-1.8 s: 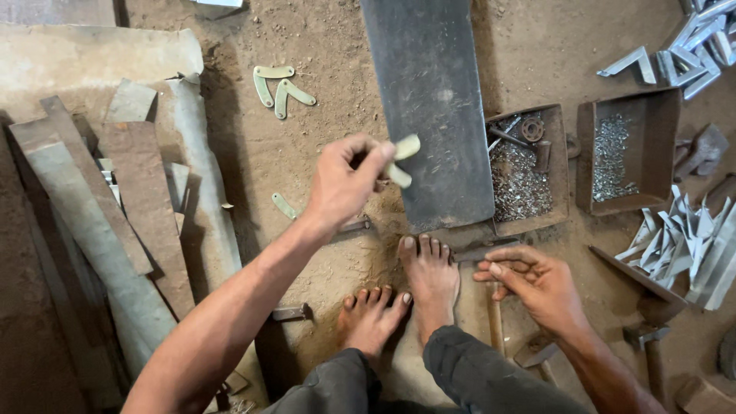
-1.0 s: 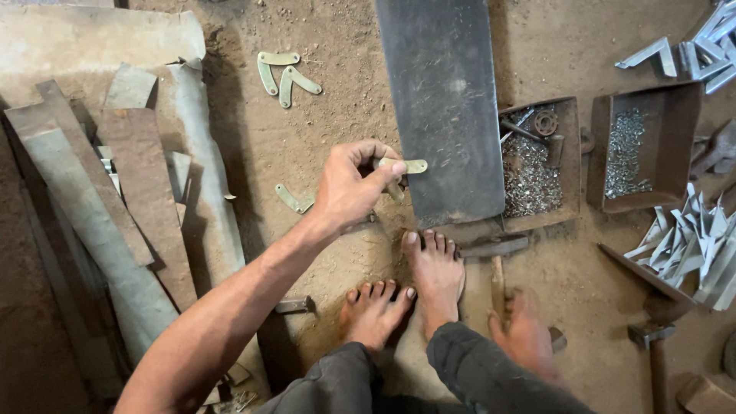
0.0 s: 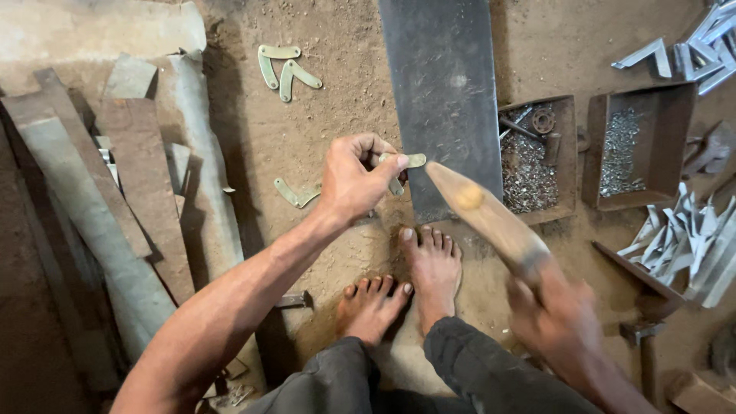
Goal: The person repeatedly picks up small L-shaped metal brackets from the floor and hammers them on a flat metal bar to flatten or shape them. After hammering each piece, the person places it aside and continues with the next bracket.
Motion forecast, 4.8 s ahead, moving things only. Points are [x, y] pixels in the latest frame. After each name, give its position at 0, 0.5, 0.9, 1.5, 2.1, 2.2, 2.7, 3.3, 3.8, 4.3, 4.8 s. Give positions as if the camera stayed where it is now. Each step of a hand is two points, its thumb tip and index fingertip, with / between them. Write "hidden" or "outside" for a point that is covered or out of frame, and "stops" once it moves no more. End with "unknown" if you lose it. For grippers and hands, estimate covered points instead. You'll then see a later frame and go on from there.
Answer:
wooden-handled hammer: [512, 239] [644, 281] [501, 290] [476, 273] [476, 273] [476, 273] [476, 273] [476, 273] [480, 278] [512, 257] [512, 244]
brass-colored L-shaped bracket: [401, 167] [406, 162] [389, 157] [299, 77] stops
brass-colored L-shaped bracket: [296, 197] [296, 197] [296, 197] [296, 197] [298, 197] [299, 197] [300, 197] [386, 153] [400, 168] stops
left hand: [401, 159]/[396, 162] [402, 154]/[395, 159] [380, 141]/[376, 143] [268, 86]/[274, 71] [325, 181]/[330, 170] [319, 179]/[320, 167] [274, 195]/[271, 175] [389, 162]/[386, 154] [398, 180]/[399, 173] [401, 178]/[398, 180] [404, 174]/[397, 181]
right hand: [504, 267]/[512, 254] [431, 249]/[442, 245] [504, 310]/[520, 308] [519, 297]/[512, 303] [502, 292]/[496, 288] [501, 292]/[495, 288] [502, 293]/[495, 289] [440, 195]/[442, 181] [478, 307]/[496, 284] [518, 313]/[529, 299] [513, 273]/[516, 280]

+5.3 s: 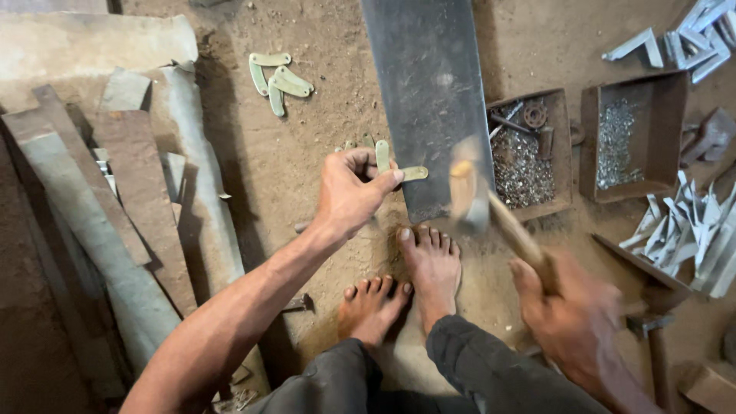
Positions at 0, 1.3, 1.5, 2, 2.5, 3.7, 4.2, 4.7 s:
wooden-handled hammer: [497, 213] [470, 274] [470, 274] [470, 274] [470, 272] [504, 241] [532, 235] [505, 286]
brass-colored L-shaped bracket: [396, 167] [403, 181] [392, 167] [386, 160] [397, 168] stops
left hand: [396, 175]/[389, 181] [397, 185]/[387, 172] [394, 169]/[387, 174] [387, 164]/[389, 161] [394, 177]/[388, 185] [397, 170]/[384, 184] [398, 169]/[389, 179] [394, 178]/[391, 182]
right hand: [518, 271]/[525, 265] [510, 197]/[515, 185] [544, 185]/[540, 181] [427, 183]/[427, 170] [483, 315]/[492, 295] [500, 268]/[509, 263] [452, 265]/[453, 254] [508, 301]/[520, 293]

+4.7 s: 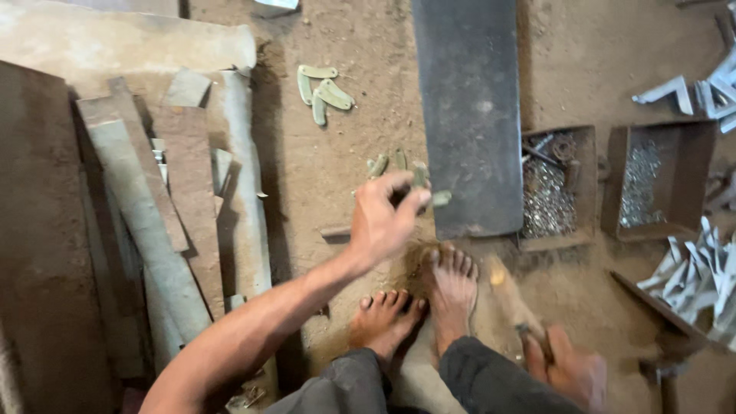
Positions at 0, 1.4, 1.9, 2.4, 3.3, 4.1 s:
wooden-handled hammer: [520, 313] [481, 300] stops
brass-colored L-shaped bracket: [427, 189] [427, 268] [362, 224] [304, 184] stops
brass-colored L-shaped bracket: hidden [361, 196] [361, 196] [381, 192] [424, 183] [422, 178]
left hand: [424, 196]/[421, 199] [423, 262]/[428, 251] [309, 170]/[318, 165] [346, 203]/[347, 188] [421, 185]/[421, 179] [421, 180]/[418, 174]
right hand: [522, 329]/[535, 321] [441, 289]/[449, 271] [530, 238]/[537, 223] [525, 226]/[530, 205] [538, 245]/[534, 232] [481, 330]/[492, 313]

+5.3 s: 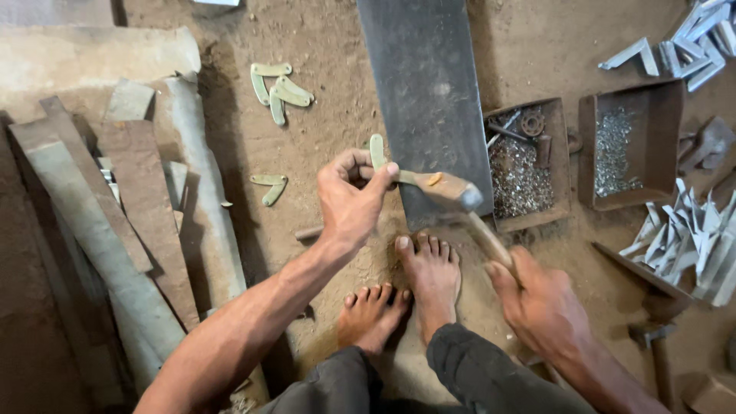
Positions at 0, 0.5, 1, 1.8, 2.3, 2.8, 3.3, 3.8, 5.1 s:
wooden-handled hammer: [471, 219] [525, 269] [473, 233] [485, 295] [480, 284] [511, 257] [498, 234] [486, 226] [525, 252]
brass-colored L-shaped bracket: [388, 166] [390, 166] [391, 165] [390, 168] [398, 182] [398, 183] [391, 175] [393, 178] [395, 170]
left hand: [391, 167]/[385, 165] [392, 167]/[386, 165] [393, 166]/[387, 163] [383, 178]/[381, 163] [390, 189]/[388, 177] [394, 189]/[389, 182] [387, 184]/[388, 172] [393, 184]/[393, 176] [400, 173]/[397, 172]
right hand: [494, 276]/[503, 280] [524, 304]/[537, 277] [475, 280]/[485, 275] [459, 220]/[456, 215] [481, 308]/[495, 289] [524, 313]/[533, 308] [509, 278]/[511, 276] [502, 271]/[512, 276] [459, 271]/[472, 260]

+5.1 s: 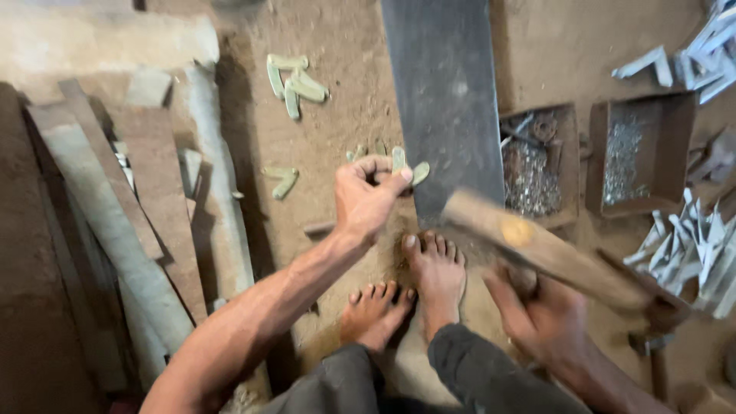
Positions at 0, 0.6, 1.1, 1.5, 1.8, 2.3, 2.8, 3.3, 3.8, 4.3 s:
wooden-handled hammer: [535, 253] [495, 286] [478, 272] stops
brass-colored L-shaped bracket: [406, 168] [372, 173] [318, 162] [326, 175] [325, 172] [289, 178] [275, 176] stops
brass-colored L-shaped bracket: hidden hidden [356, 170] [356, 170] [356, 170] [356, 170] [358, 169] [387, 164] [400, 156] [412, 169]
left hand: [409, 171]/[406, 170] [369, 176]/[366, 172] [310, 163]/[314, 152] [312, 168]/[325, 169] [312, 166]/[318, 164] [277, 163]/[296, 159] [341, 173]/[340, 161] [372, 167]/[368, 162] [396, 160]/[394, 158] [409, 177]/[404, 170]
right hand: [465, 270]/[478, 260] [507, 303]/[525, 305] [514, 276]/[504, 273] [507, 277]/[498, 275] [508, 279]/[498, 280] [507, 280]/[498, 281] [510, 284]/[507, 279] [502, 283]/[498, 278] [433, 188]/[437, 174] [475, 311]/[495, 295]

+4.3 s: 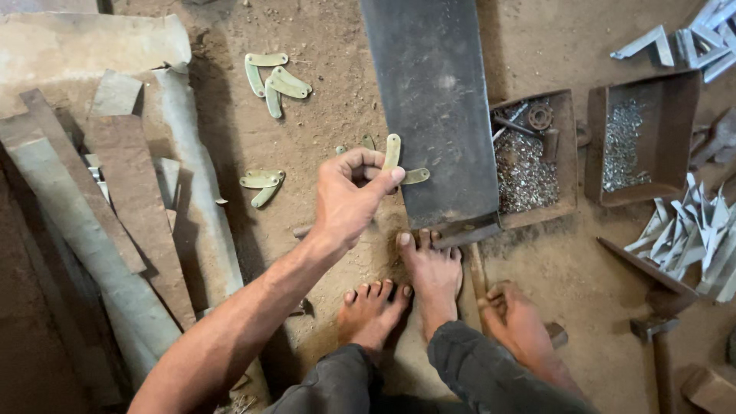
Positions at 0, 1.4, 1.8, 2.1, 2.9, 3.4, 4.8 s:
wooden-handled hammer: [476, 262] [498, 230] [488, 226] [536, 257] [485, 264] [477, 269] [480, 217]
brass-colored L-shaped bracket: [401, 164] [400, 162] [399, 160] [401, 161] [412, 189] [386, 157] [393, 167]
left hand: [399, 173]/[393, 166] [399, 166]/[392, 166] [400, 165]/[393, 167] [399, 166]/[392, 167] [413, 202]/[402, 192] [385, 163]/[387, 158] [397, 173]/[394, 175]
right hand: [474, 304]/[494, 287] [505, 278]/[515, 283] [510, 280]/[516, 269] [530, 288]/[529, 268] [521, 282]/[512, 279] [436, 196]/[433, 183] [508, 278]/[519, 275]

